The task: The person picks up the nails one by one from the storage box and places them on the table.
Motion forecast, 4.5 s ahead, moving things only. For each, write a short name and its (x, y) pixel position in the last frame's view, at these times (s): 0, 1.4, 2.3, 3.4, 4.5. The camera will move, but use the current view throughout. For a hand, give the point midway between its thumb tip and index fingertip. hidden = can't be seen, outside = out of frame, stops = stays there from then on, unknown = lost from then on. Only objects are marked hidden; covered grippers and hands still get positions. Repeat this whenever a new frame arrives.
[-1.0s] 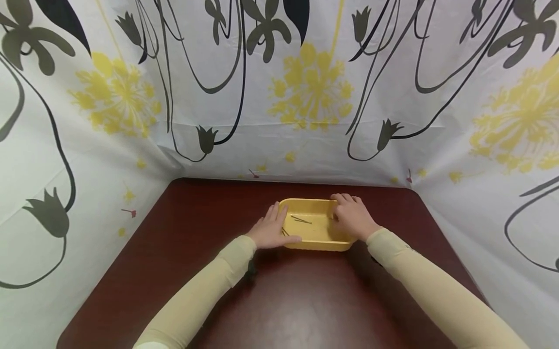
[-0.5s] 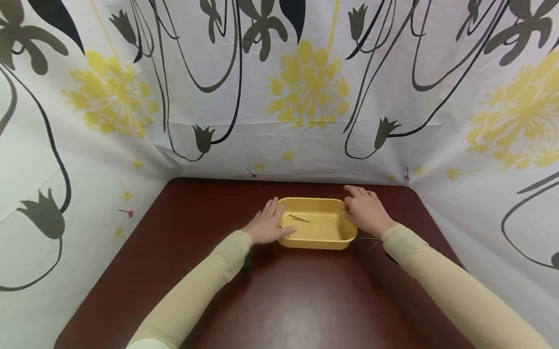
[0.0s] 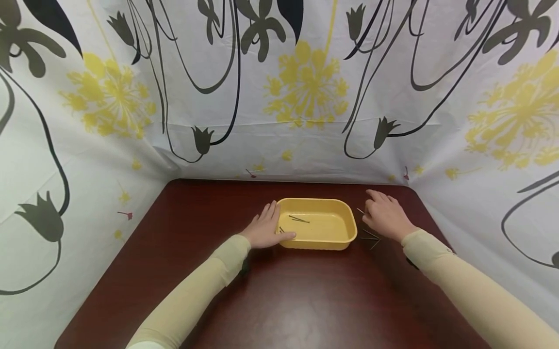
thin metal nail: (361, 211) (373, 230) hidden hidden hidden
left hand: (291, 218) (291, 219) (298, 206) (291, 232) (292, 233)
right hand: (372, 216) (383, 232) (365, 216) unknown

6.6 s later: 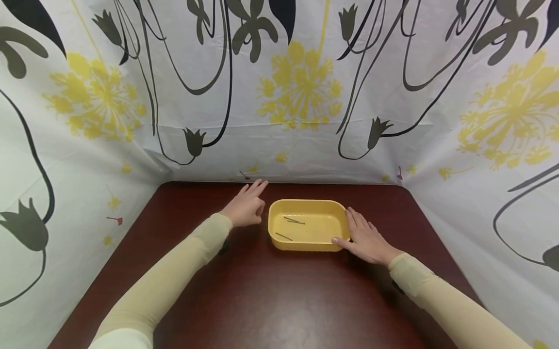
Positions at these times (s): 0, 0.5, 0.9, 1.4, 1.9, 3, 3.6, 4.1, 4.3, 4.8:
thin metal nail: (260, 223) (241, 227) (230, 230) (227, 234) (227, 236) hidden hidden hidden hidden hidden
left hand: (263, 219) (241, 231) (229, 236) (226, 238) (229, 235) (281, 213) (290, 227) (288, 234) stops

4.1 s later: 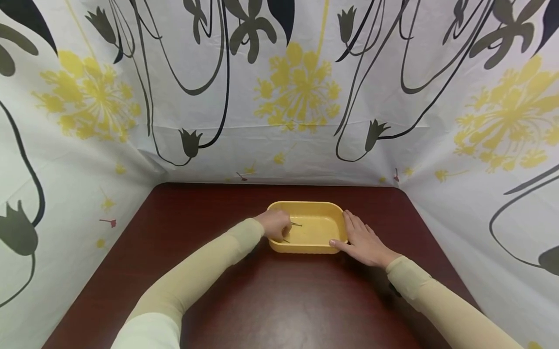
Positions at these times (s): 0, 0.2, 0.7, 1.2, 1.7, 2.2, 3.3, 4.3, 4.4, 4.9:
thin metal nail: (285, 240) (284, 241) (286, 240) (290, 236) (290, 233) (286, 226) (239, 227) (222, 245) stops
left hand: (286, 236) (285, 237) (288, 239) (290, 237) (288, 234) (283, 229) (238, 232) (221, 248) stops

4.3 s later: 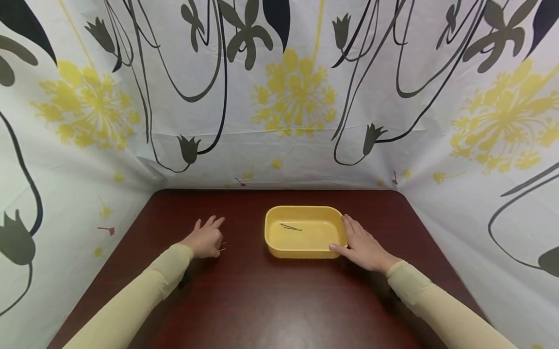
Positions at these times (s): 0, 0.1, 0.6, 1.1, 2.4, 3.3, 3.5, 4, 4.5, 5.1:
left hand: (220, 254) (220, 254) (220, 252) (242, 229) (295, 222) (295, 226) (293, 228) (294, 229) (297, 231) (284, 228)

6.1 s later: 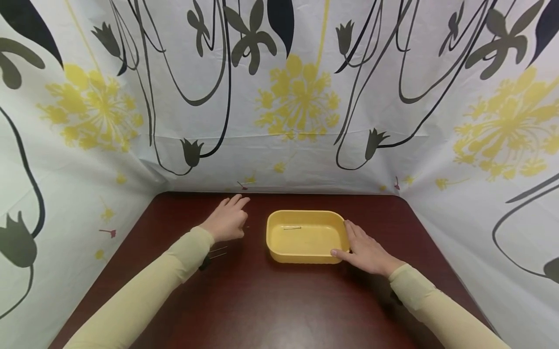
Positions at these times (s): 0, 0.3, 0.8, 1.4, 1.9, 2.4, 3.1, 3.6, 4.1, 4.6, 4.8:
thin metal nail: (245, 227) (233, 232) (224, 238) (222, 242) stops
left hand: (243, 231) (233, 236) (222, 243) (223, 245) (229, 229) (267, 210) (298, 220) (300, 224) (300, 228) (297, 226) (295, 224)

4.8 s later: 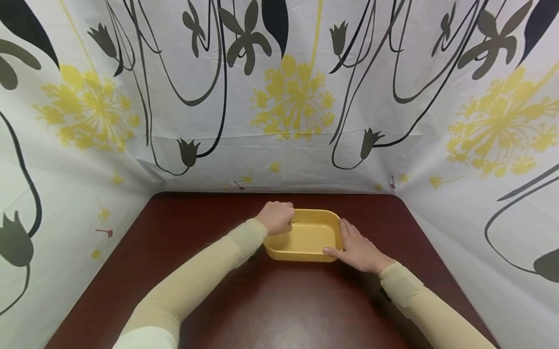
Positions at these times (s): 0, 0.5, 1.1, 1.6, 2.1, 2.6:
thin metal nail: (294, 221) (275, 213) (243, 217) (224, 226) (221, 236) (220, 237)
left hand: (291, 223) (275, 215) (240, 220) (221, 229) (218, 238) (218, 238)

